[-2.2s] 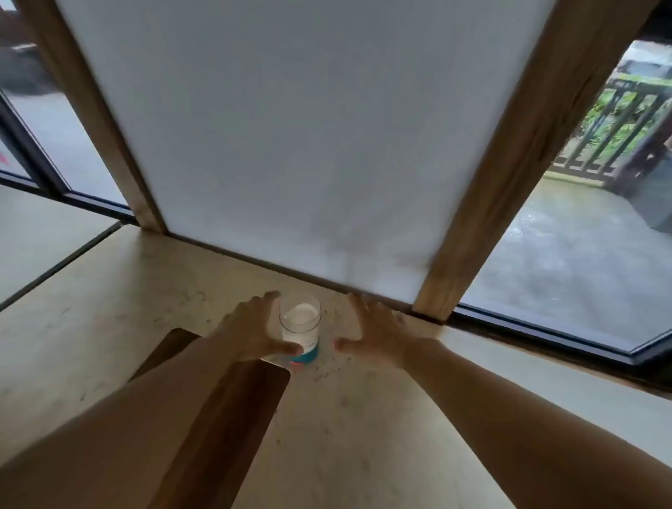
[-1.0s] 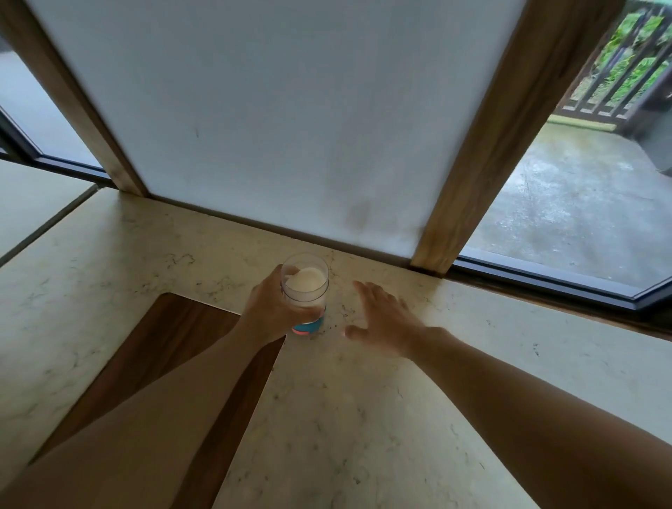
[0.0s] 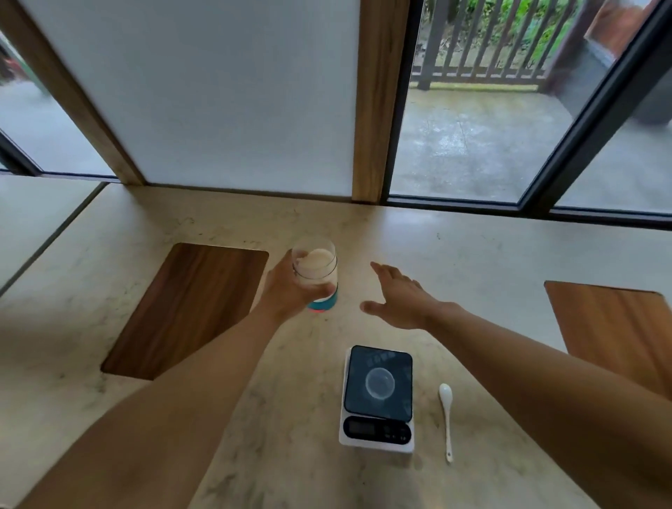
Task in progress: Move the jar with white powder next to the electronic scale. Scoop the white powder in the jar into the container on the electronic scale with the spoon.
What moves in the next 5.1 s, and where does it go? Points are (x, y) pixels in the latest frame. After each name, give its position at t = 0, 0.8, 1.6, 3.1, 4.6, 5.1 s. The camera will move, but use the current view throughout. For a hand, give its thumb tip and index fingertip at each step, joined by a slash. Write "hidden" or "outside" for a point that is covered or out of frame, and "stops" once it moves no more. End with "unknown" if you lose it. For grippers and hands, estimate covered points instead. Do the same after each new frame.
clear jar of white powder with teal base: (317, 275) (330, 361) (324, 385) (326, 377) stops
white spoon: (447, 418) (447, 418) (440, 413) (405, 332) (346, 374) (344, 375)
left hand: (338, 286)/(314, 255) (348, 379)/(328, 335) (344, 409)/(329, 361) (343, 402)/(324, 352) (335, 403)/(316, 351) (337, 406)/(317, 354)
right hand: (359, 305)/(371, 263) (414, 384)/(429, 354) (443, 454)/(455, 455) (432, 362)/(430, 375) (373, 381)/(367, 398) (366, 383)/(361, 400)

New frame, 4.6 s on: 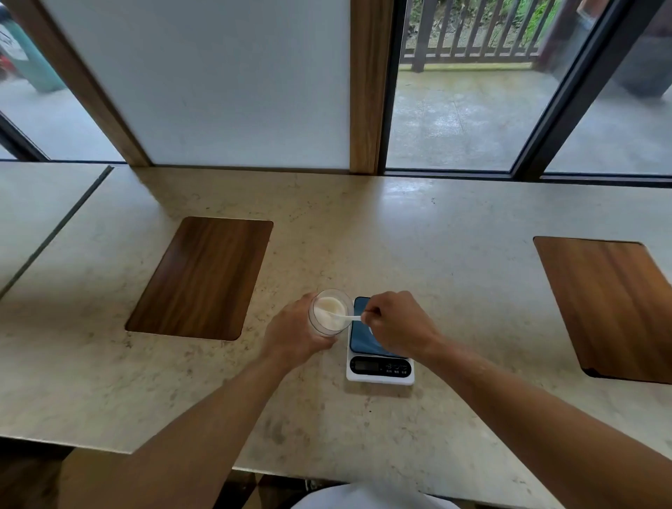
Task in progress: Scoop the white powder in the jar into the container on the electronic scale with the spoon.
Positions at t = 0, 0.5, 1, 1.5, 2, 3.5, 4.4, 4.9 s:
clear jar of white powder with teal base: (329, 315) (330, 315) (329, 309) (330, 311) (318, 317) (314, 327) (326, 326) (329, 328)
white spoon: (351, 317) (348, 318) (355, 310) (370, 301) (394, 313) (402, 325) (406, 323) (377, 317)
left hand: (342, 336)/(323, 294) (343, 338)/(324, 297) (344, 332)/(322, 293) (348, 328)/(325, 294) (336, 337)/(312, 303) (331, 349)/(308, 310) (344, 346)/(319, 308) (346, 349)/(322, 310)
right hand: (375, 311)/(370, 326) (368, 315)/(365, 329) (380, 309)/(374, 321) (403, 307)/(398, 318) (426, 320)/(424, 336) (424, 323)/(422, 335) (426, 331)/(431, 344) (406, 325)/(406, 328)

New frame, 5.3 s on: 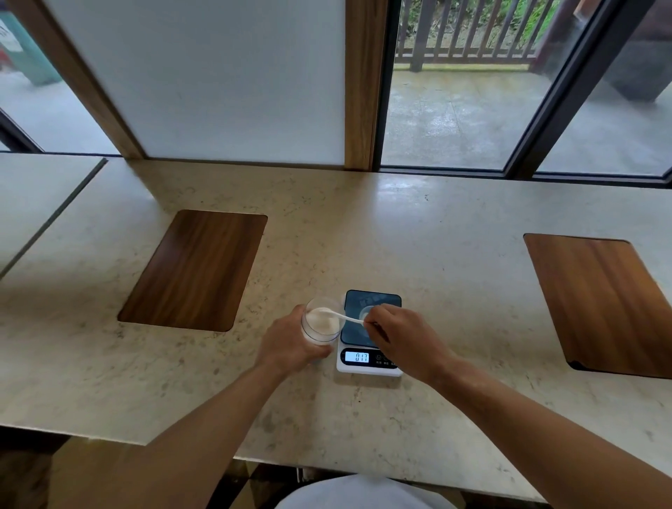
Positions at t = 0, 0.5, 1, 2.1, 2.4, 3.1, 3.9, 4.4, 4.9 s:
clear jar of white powder with teal base: (322, 323) (323, 331) (321, 332) (322, 325) (324, 321) (324, 317) (307, 320) stops
white spoon: (343, 317) (341, 328) (339, 332) (338, 325) (340, 322) (355, 314) (387, 321) stops
left hand: (337, 342)/(314, 305) (335, 353)/(318, 310) (331, 354)/(316, 314) (332, 347)/(318, 307) (335, 343)/(319, 304) (340, 337)/(317, 300) (325, 343)/(301, 307) stops
right hand: (368, 320)/(371, 325) (361, 323)/(364, 339) (357, 327)/(357, 340) (359, 326)/(358, 339) (365, 324)/(365, 339) (382, 317)/(380, 325) (413, 329)/(411, 342) (415, 330)/(412, 345) (411, 322)/(409, 338)

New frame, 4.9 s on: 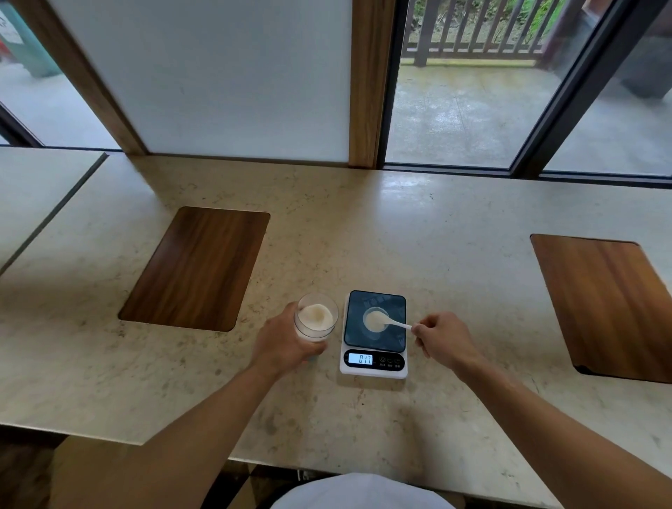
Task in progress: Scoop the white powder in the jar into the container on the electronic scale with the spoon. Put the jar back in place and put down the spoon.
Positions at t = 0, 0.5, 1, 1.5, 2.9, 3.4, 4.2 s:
clear jar of white powder with teal base: (315, 320) (316, 318) (322, 319) (325, 316) (310, 234) (292, 194) (266, 179)
white spoon: (395, 322) (398, 321) (397, 319) (396, 316) (351, 233) (327, 198) (308, 192)
left hand: (332, 342)/(309, 305) (334, 340)/(310, 301) (339, 342)/(316, 305) (343, 340)/(320, 303) (327, 247)/(303, 227) (307, 204)/(287, 191) (281, 179)/(258, 169)
right hand: (417, 325)/(415, 341) (417, 323)/(414, 332) (417, 324)/(420, 334) (417, 325)/(422, 335) (370, 244)/(365, 248) (344, 209)/(339, 212) (323, 201)/(316, 204)

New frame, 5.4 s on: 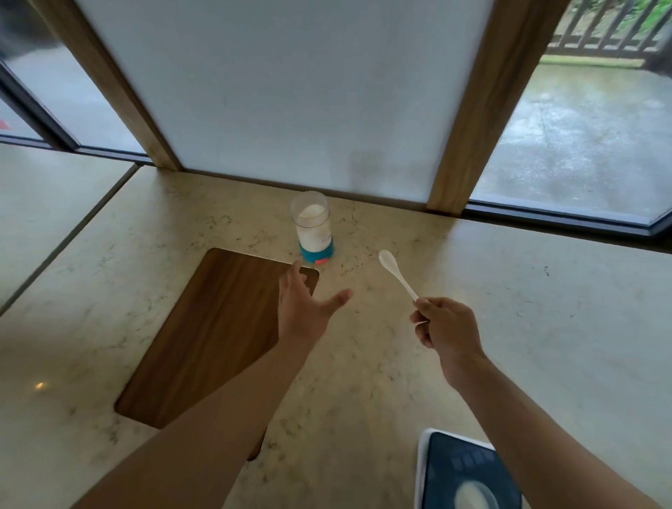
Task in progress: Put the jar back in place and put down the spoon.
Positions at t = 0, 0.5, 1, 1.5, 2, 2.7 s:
white spoon: (401, 278) (499, 377) outside outside outside outside
left hand: (353, 285)/(299, 259) (410, 381)/(354, 324) outside/(402, 444) outside outside outside
right hand: (421, 305)/(411, 309) (520, 413)/(507, 413) outside outside outside outside

